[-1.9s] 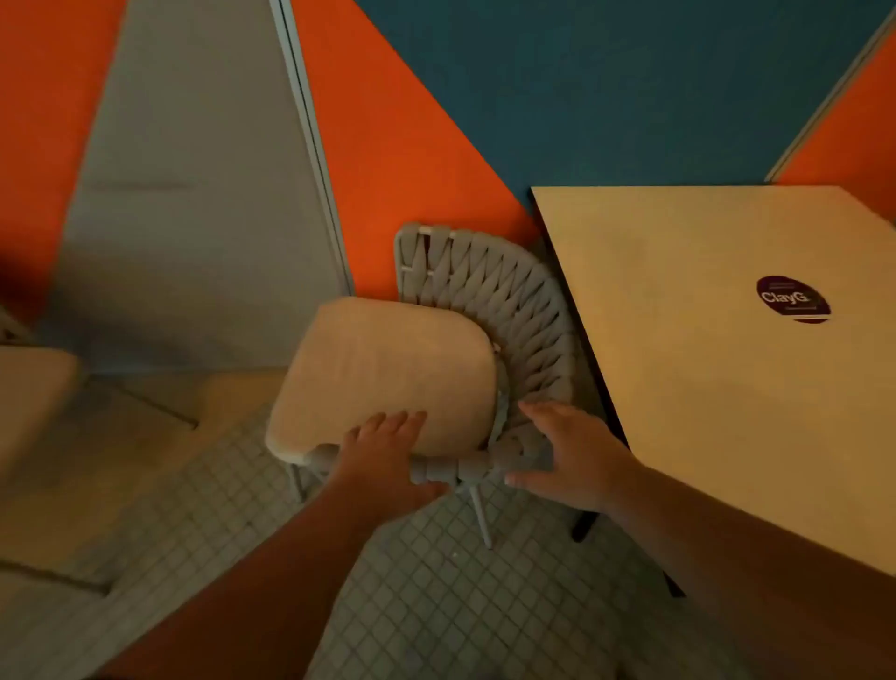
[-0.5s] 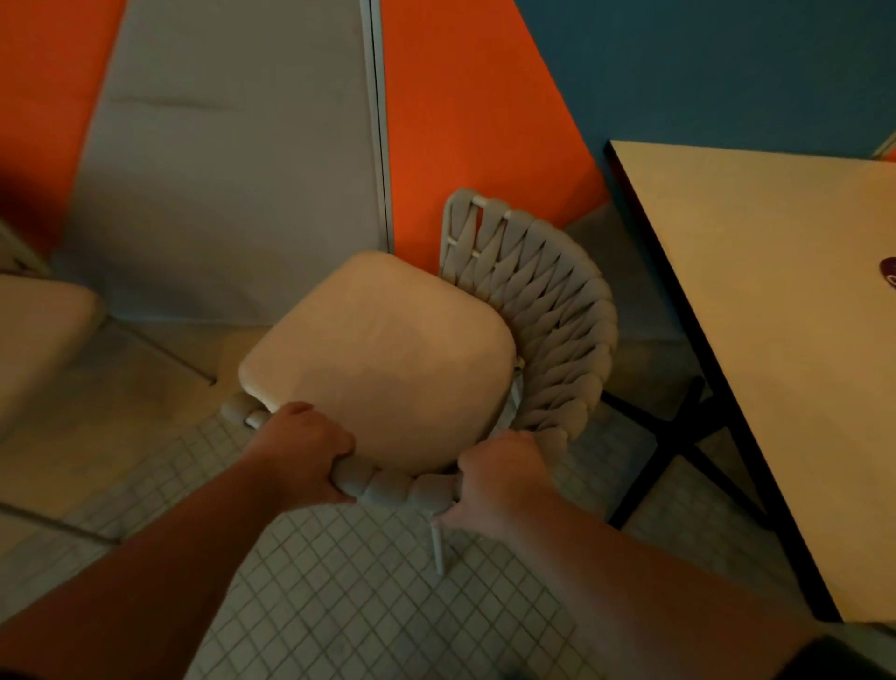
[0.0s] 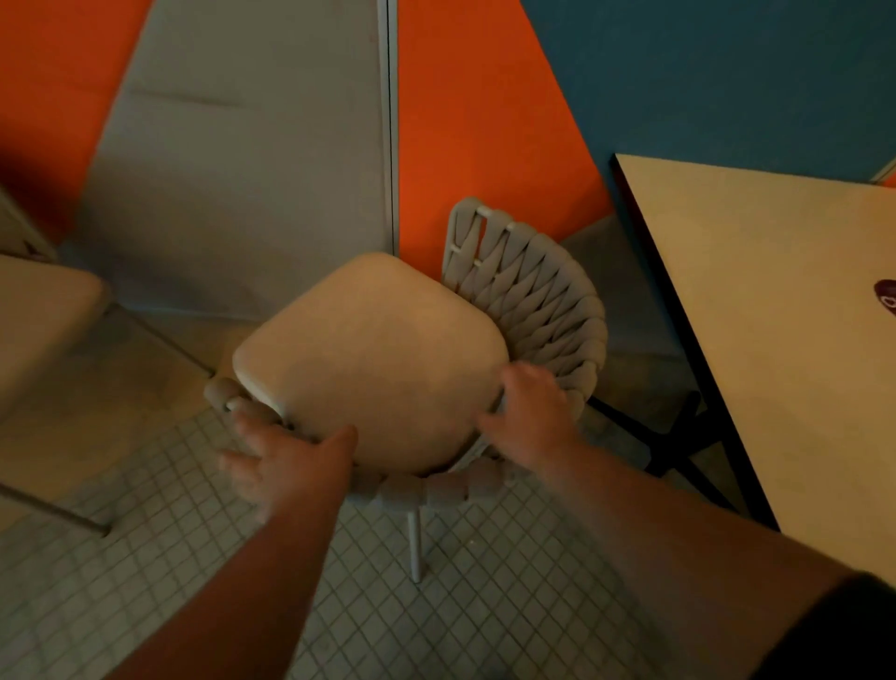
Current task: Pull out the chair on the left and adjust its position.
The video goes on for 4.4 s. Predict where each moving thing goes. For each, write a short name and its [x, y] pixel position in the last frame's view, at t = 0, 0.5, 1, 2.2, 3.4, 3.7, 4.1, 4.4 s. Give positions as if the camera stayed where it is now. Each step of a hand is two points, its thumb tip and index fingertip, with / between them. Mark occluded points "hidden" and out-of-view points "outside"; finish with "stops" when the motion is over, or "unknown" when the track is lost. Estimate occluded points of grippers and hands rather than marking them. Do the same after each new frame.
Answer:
beige woven-back chair: [417, 362] [417, 361] [414, 377] [438, 387] [440, 380] [441, 378] [435, 381] [433, 376]
left hand: [354, 432]/[237, 415] [364, 462]/[272, 451] [321, 465]/[237, 431] [351, 461]/[272, 432] [291, 374]/[278, 337] [419, 438]/[404, 400] [444, 508]/[430, 502] [437, 505]/[427, 501]
right hand: [463, 411]/[492, 379] [563, 375]/[586, 329] [541, 416]/[586, 379] [602, 403]/[615, 388] [549, 471]/[572, 457] [536, 474]/[558, 456] [538, 540]/[526, 470] [528, 524]/[535, 486]

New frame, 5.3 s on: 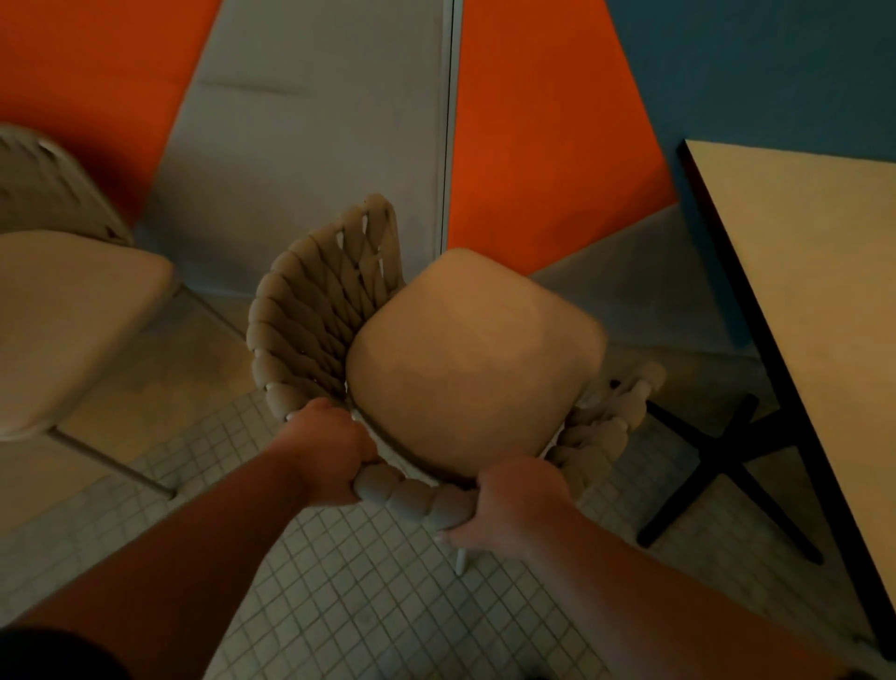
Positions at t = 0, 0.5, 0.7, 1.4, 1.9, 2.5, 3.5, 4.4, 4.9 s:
beige woven-back chair: [448, 372] [454, 377] [452, 375] [493, 383] [500, 376] [491, 367] [475, 345] [497, 362] [494, 359]
left hand: [373, 487]/[374, 467] [334, 407]/[277, 403] [321, 413]/[287, 400] [361, 378]/[332, 353] [365, 349]/[328, 319] [539, 538]/[496, 500] [421, 458]/[414, 418] [398, 393]/[338, 342] [421, 404]/[364, 355]
right hand: [438, 540]/[495, 517] [517, 488]/[521, 421] [522, 493]/[565, 473] [524, 508]/[588, 506] [498, 497]/[561, 499] [577, 525]/[584, 484] [456, 469]/[515, 460] [459, 490]/[514, 487] [473, 483]/[505, 461]

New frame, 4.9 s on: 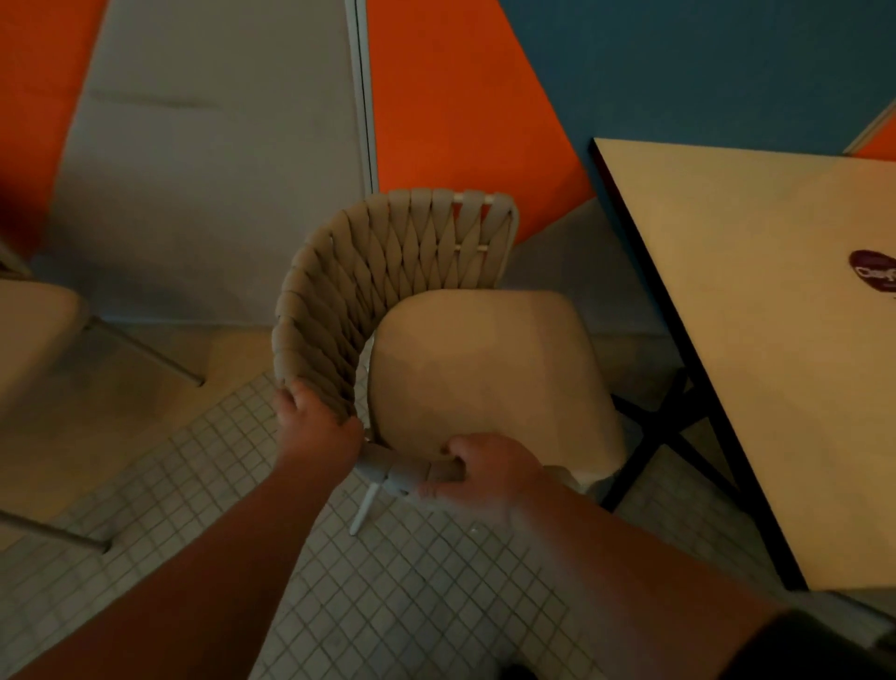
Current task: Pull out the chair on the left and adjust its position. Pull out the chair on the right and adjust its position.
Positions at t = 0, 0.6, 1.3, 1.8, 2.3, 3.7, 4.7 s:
beige woven-back chair: [441, 362] [427, 345] stops
left hand: [356, 417]/[292, 373] [527, 375]/[462, 238] [678, 617]/[647, 442] outside outside outside outside
right hand: [412, 489]/[447, 463] [619, 421]/[684, 288] outside outside outside outside outside

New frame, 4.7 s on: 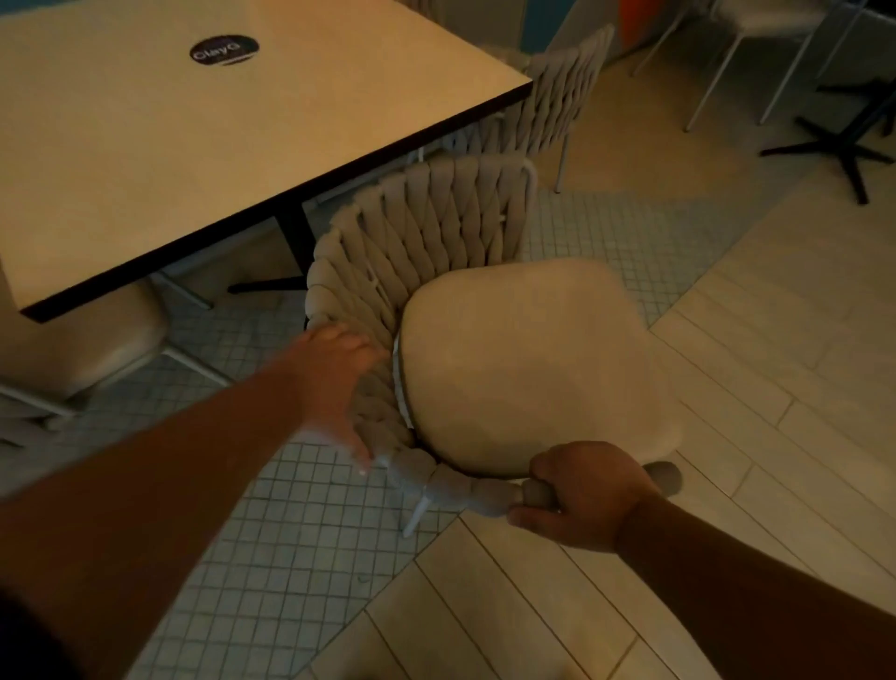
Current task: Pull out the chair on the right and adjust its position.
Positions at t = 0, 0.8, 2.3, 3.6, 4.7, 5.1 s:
beige woven-back chair: [493, 351] [496, 348] [510, 364] [506, 371] [467, 373] [467, 375]
left hand: [374, 470]/[383, 347] [376, 452]/[358, 414] [369, 343]/[307, 305] [344, 325]/[333, 326] [366, 452]/[328, 452] [538, 535]/[486, 480]
right hand: [506, 517]/[537, 485] [393, 483]/[418, 477] [645, 455]/[666, 419] [606, 467]/[657, 456] [644, 380]/[690, 346] [660, 452]/[632, 383]

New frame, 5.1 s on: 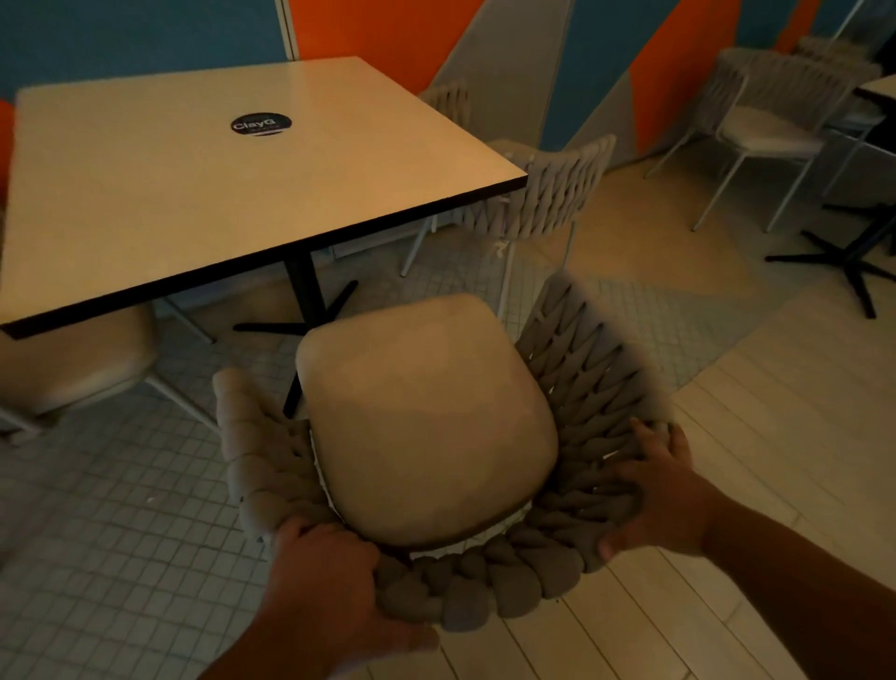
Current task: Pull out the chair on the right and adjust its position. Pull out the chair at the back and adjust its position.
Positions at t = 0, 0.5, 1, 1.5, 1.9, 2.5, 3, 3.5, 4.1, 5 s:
beige woven-back chair: [441, 442] [425, 427] [421, 441] stops
left hand: [446, 636]/[414, 562] [447, 583]/[404, 538] [440, 512]/[370, 441] [766, 106]/outside [804, 87]/[709, 3] [695, 59]/[648, 4] [675, 67]/[627, 31] [552, 147]/[522, 113] [545, 165]/[519, 170] [613, 158]/[590, 162]
right hand: [600, 556]/[591, 474] [589, 507]/[580, 451] [602, 428]/[632, 389] outside outside [798, 69]/[785, 39] [713, 65]/[692, 47] [597, 127]/[581, 124] [585, 154]/[579, 155] [630, 134]/[621, 133]

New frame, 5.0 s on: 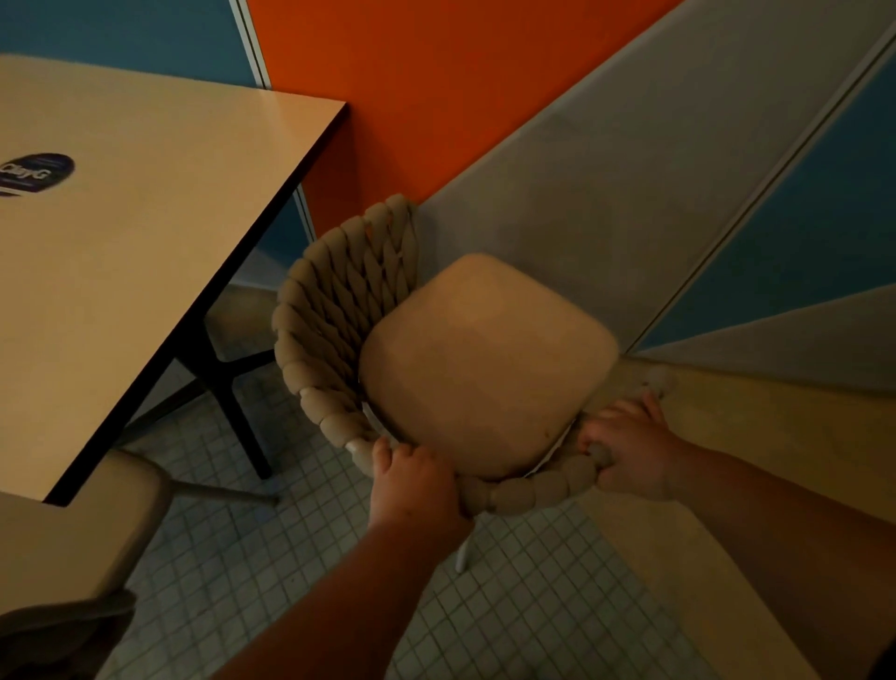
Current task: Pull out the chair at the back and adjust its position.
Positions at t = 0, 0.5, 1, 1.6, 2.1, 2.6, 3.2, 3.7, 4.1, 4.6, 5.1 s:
beige woven-back chair: [455, 367] [463, 369] [462, 368] [459, 377] [461, 372] [462, 372] [461, 376] [459, 375] [462, 372] [464, 371] [443, 381]
left hand: [481, 514]/[449, 481] [322, 335]/[278, 301] [314, 348]/[283, 320] [342, 426]/[285, 409] [328, 388]/[261, 368] [303, 331]/[292, 297] [321, 382]/[277, 336] [362, 435]/[293, 400] [416, 453]/[375, 377] [412, 508]/[393, 451] [492, 538]/[442, 477]
right hand: [599, 483]/[591, 463] [562, 431]/[629, 410] [580, 449]/[649, 432] [613, 370]/[645, 348] [595, 412]/[661, 388] [490, 446]/[537, 417] [556, 437]/[582, 400] [598, 404]/[609, 376] [614, 481]/[596, 391] [588, 492]/[588, 432] [635, 443]/[603, 390]

